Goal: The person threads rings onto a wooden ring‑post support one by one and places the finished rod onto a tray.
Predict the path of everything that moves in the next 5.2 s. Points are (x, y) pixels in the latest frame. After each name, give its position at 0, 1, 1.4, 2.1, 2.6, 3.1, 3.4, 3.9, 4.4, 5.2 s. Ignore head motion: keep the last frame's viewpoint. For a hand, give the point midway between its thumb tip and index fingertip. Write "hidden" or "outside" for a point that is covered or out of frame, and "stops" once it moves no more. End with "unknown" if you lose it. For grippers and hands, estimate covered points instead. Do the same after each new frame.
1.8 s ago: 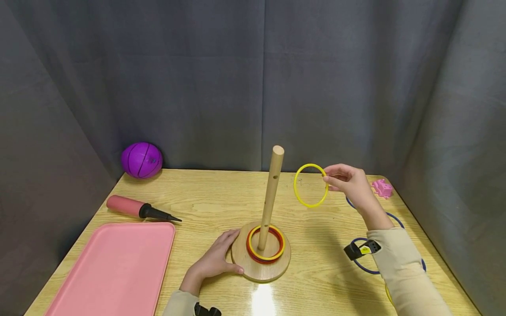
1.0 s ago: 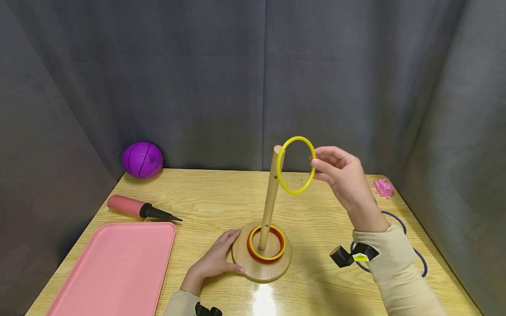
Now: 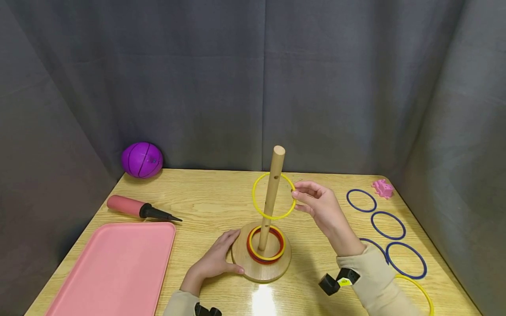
yellow plastic ring: (274, 196) (266, 234) (266, 242) stops
blue plastic ring: (369, 255) (369, 255) (369, 255) (369, 255) (369, 255) (369, 255) (369, 255) (370, 256) (357, 257) (324, 224)
right hand: (292, 188) (281, 223) (280, 229) (286, 227) (305, 222) (330, 222) (341, 223) (351, 234) (351, 237) (329, 205)

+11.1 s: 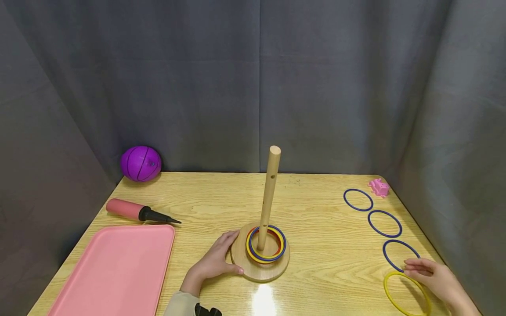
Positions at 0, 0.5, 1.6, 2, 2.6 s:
yellow plastic ring: (406, 294) (406, 295) (373, 257) (343, 212) hidden
right hand: (397, 261) (399, 271) (376, 241) (351, 201) unknown

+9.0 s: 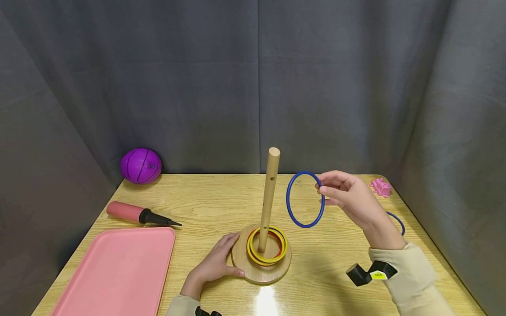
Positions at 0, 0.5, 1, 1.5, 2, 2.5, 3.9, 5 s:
blue plastic ring: (305, 199) (288, 165) (279, 180) (276, 211) (271, 240) (271, 243) (268, 249) (268, 249)
right hand: (316, 184) (308, 161) (300, 176) (293, 202) (284, 227) (283, 229) (348, 200) (379, 209)

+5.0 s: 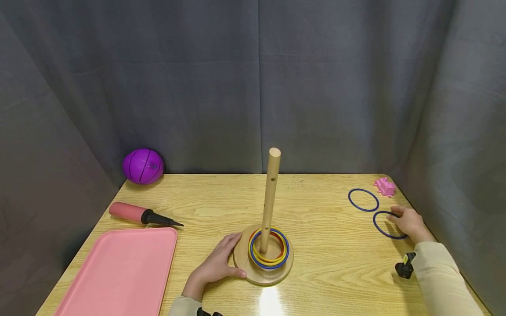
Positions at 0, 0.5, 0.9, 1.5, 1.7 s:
blue plastic ring: (391, 225) (380, 233) (374, 227) (341, 193) hidden
right hand: (383, 209) (382, 220) (377, 213) (348, 183) unknown

